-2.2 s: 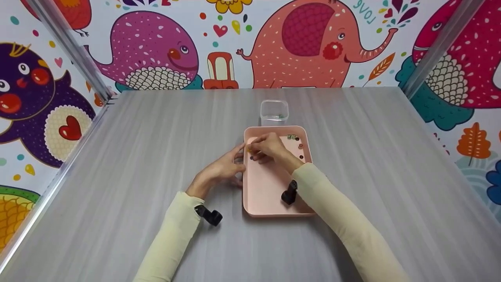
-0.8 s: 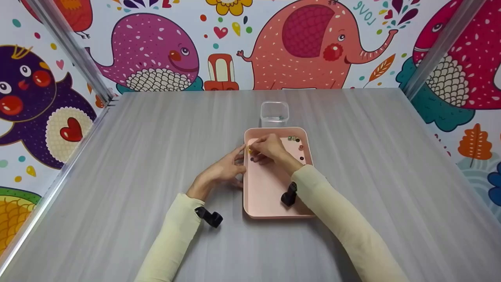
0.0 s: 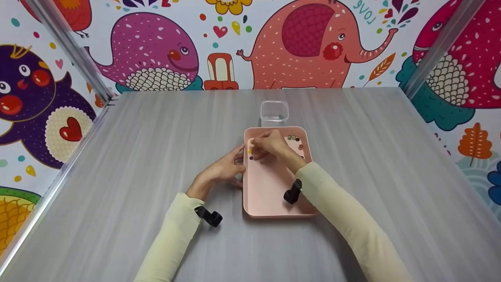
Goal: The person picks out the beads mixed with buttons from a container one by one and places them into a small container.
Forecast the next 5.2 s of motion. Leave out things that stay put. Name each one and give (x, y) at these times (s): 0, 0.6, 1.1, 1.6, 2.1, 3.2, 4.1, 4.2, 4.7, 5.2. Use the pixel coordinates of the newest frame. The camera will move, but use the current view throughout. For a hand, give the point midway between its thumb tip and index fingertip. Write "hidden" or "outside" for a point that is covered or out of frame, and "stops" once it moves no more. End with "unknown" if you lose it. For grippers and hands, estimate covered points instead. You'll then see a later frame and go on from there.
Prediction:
small yellow-green bead: (252, 142) (256, 140) (260, 134) (265, 131) (270, 127) (276, 117) (276, 118) (277, 118) hidden hidden
right hand: (252, 146) (256, 144) (261, 138) (265, 135) (270, 130) (277, 120) (276, 120) (276, 121) (278, 121) (283, 123)

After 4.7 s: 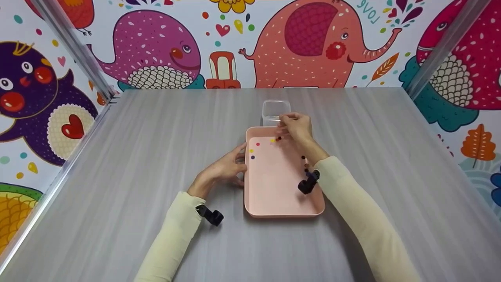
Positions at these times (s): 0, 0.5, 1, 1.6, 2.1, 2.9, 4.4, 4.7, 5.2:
right hand: (280, 120) (285, 122) (286, 130) (293, 136) (306, 142) (310, 154) stops

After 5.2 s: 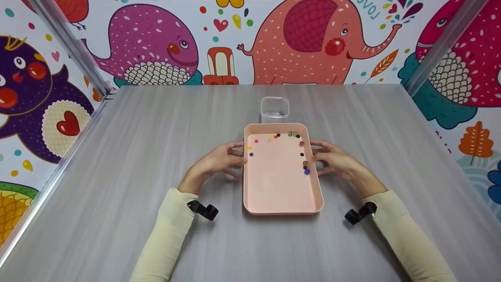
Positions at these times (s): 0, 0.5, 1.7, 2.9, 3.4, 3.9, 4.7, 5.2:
left hand: (246, 156) (245, 156) (260, 160) (285, 142) (292, 138) (290, 135) (287, 138) (288, 139)

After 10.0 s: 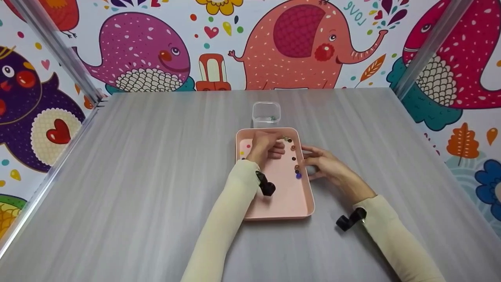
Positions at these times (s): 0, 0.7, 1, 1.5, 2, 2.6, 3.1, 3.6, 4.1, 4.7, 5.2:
translucent green bead: (282, 137) (281, 135) (280, 132) (275, 124) (270, 120) (265, 118) (264, 115) (263, 116) hidden hidden hidden
left hand: (281, 141) (279, 143) (278, 139) (272, 131) (268, 126) (264, 124) (261, 119) (262, 120) (263, 120) (264, 123) (277, 131)

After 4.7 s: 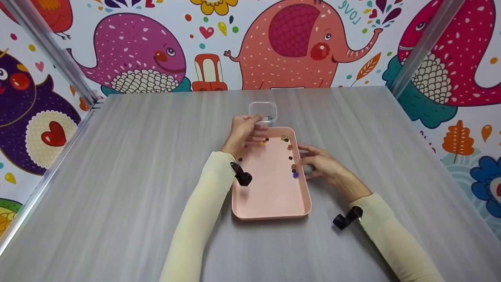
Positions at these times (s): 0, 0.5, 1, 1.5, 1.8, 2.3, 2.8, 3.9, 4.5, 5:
left hand: (261, 122) (273, 130) (272, 137) (275, 139) (276, 142) (281, 144) stops

